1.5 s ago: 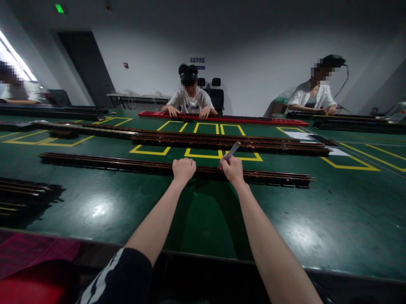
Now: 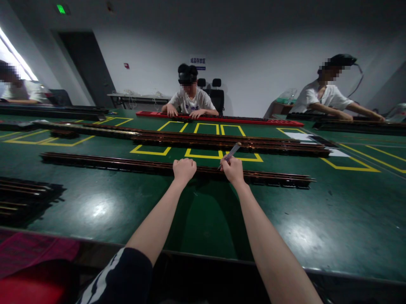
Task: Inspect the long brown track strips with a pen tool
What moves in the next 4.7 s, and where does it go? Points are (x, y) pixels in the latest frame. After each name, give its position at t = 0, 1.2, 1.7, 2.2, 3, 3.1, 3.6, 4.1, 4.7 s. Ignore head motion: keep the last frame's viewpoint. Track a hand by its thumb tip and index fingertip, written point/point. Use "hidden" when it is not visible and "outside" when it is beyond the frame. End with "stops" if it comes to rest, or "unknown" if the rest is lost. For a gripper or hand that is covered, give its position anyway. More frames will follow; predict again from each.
left hand: (193, 160)/(193, 171) (193, 160)/(193, 171) (193, 160)/(193, 170) (194, 160)/(193, 171) (193, 160)/(193, 170) (194, 160)/(193, 170) (193, 160)/(192, 170) (193, 160)/(193, 171) (206, 164)/(205, 169)

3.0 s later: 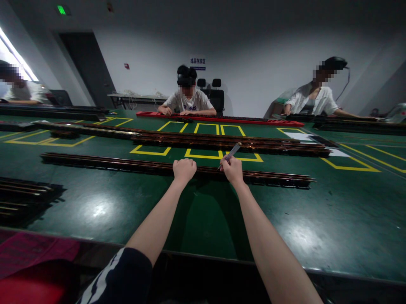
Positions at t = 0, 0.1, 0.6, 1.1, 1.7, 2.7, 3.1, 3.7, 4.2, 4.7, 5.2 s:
left hand: (193, 160)/(193, 170) (194, 160)/(193, 171) (193, 160)/(192, 170) (193, 161)/(193, 171) (206, 164)/(205, 169) stops

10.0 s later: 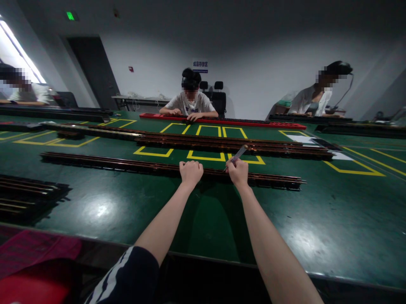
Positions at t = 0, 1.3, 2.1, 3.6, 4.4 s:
bundle of long brown track strips: (173, 169) (173, 170) (167, 170) (165, 170) (161, 169)
left hand: (200, 162)/(200, 172) (212, 167)/(210, 172) (205, 164)/(203, 172) (209, 166)/(207, 173) (203, 164)/(203, 172)
right hand: (227, 161)/(226, 167) (226, 160)/(225, 167) (219, 161)/(218, 167) stops

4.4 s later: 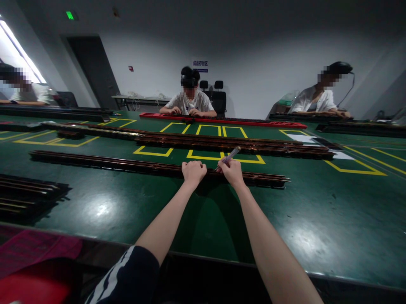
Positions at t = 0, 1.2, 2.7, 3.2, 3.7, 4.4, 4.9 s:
bundle of long brown track strips: (160, 169) (158, 168) (158, 169) (154, 168) (150, 167) stops
right hand: (217, 160)/(217, 165) (221, 160)/(220, 166) (227, 160)/(226, 166) (221, 160)/(221, 166) (217, 159)/(218, 166) (223, 160)/(223, 166) (224, 160)/(224, 167)

